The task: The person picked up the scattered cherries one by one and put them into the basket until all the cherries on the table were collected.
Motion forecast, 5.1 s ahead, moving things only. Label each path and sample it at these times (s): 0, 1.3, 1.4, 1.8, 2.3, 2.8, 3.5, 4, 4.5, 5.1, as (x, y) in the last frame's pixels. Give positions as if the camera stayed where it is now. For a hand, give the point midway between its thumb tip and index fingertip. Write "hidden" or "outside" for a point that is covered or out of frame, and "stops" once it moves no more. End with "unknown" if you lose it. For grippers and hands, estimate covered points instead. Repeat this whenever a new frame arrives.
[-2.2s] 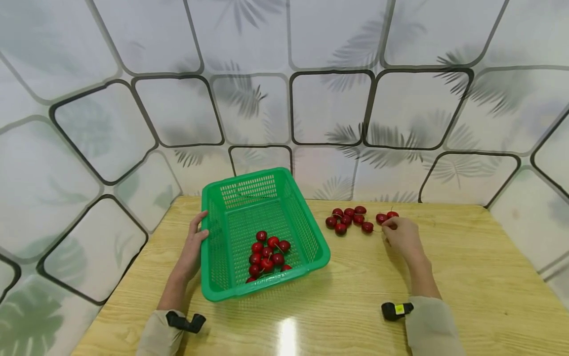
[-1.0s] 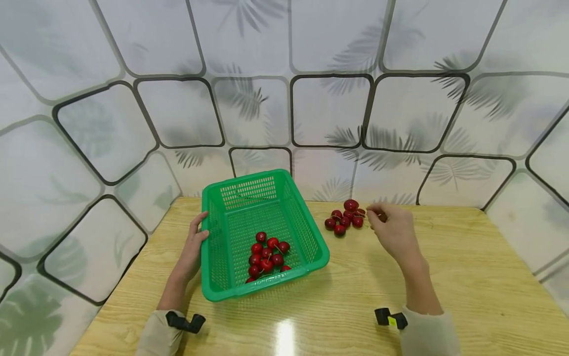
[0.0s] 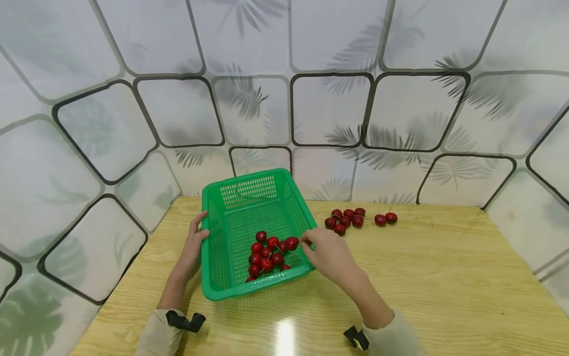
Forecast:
red cherry: (391, 218) (391, 218) (391, 218) (391, 218) (391, 218) (391, 218) (391, 217) (393, 214) (381, 208) (328, 209)
right hand: (301, 244) (295, 249) (295, 249) (293, 255) (344, 222) (398, 204) (387, 207) (389, 202) (377, 196) (322, 201)

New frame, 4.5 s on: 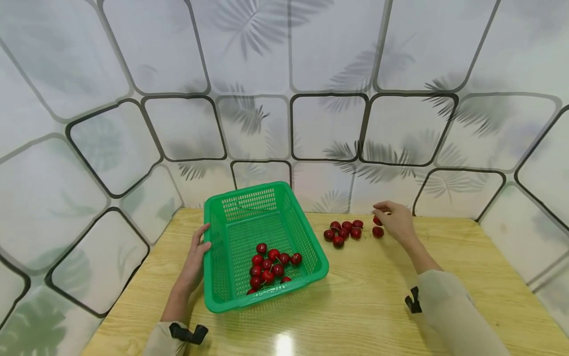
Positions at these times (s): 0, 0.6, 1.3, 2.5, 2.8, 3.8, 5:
red cherry: (378, 221) (326, 223) (257, 270) (255, 282) stops
right hand: (374, 209) (321, 214) (254, 261) (255, 271) (259, 270) (282, 222) (365, 238)

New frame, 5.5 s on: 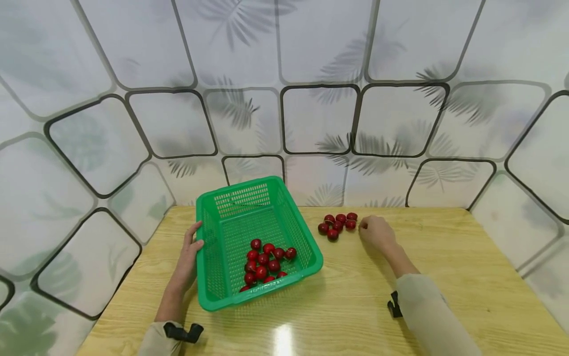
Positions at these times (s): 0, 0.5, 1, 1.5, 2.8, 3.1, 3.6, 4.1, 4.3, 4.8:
red cherry: (350, 224) (345, 214) (322, 207) (286, 217) (241, 261) (236, 263) (227, 256) stops
right hand: (360, 230) (353, 219) (332, 213) (295, 222) (254, 259) (255, 261) (255, 262) (252, 258) (252, 246) (308, 206)

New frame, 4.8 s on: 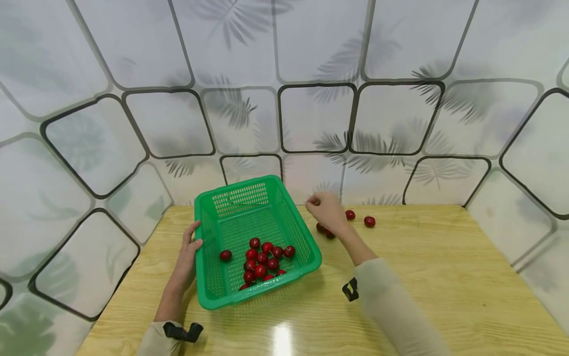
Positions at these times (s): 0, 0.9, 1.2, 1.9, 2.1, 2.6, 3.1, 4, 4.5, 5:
red cherry: (349, 215) (349, 215) (351, 214) (349, 216) (348, 216) (347, 218) (336, 208) (271, 216) (239, 254) (242, 255)
right hand: (306, 205) (346, 228) (351, 229) (355, 228) (356, 229) (357, 230) (349, 222) (291, 224) (259, 252) (254, 260)

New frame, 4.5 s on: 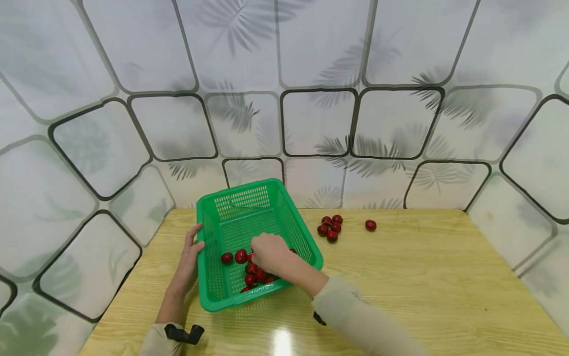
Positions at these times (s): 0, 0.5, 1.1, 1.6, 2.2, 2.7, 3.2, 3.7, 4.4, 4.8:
red cherry: (241, 256) (244, 258) (236, 270) stops
right hand: (261, 255) (255, 262) (252, 266) (250, 263) (288, 214) (354, 212) (353, 221) (353, 228) (357, 231) (360, 224)

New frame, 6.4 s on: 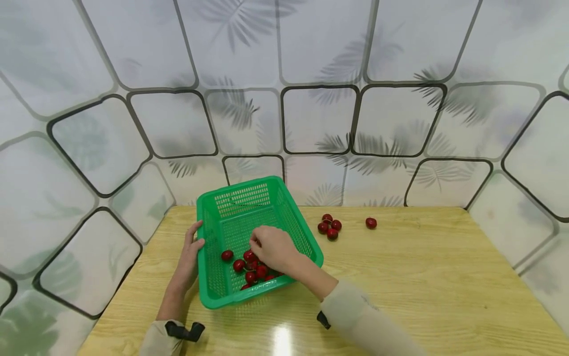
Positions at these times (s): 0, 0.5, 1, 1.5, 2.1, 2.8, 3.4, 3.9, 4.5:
red cherry: (249, 256) (238, 276) stops
red cherry: (371, 222) (371, 222) (371, 222) (371, 222) (371, 222) (367, 225) (365, 227) (360, 225) (355, 223)
right hand: (252, 244) (239, 265) (252, 264) (252, 261) (282, 218) (367, 210) (367, 218) (371, 231) (364, 227)

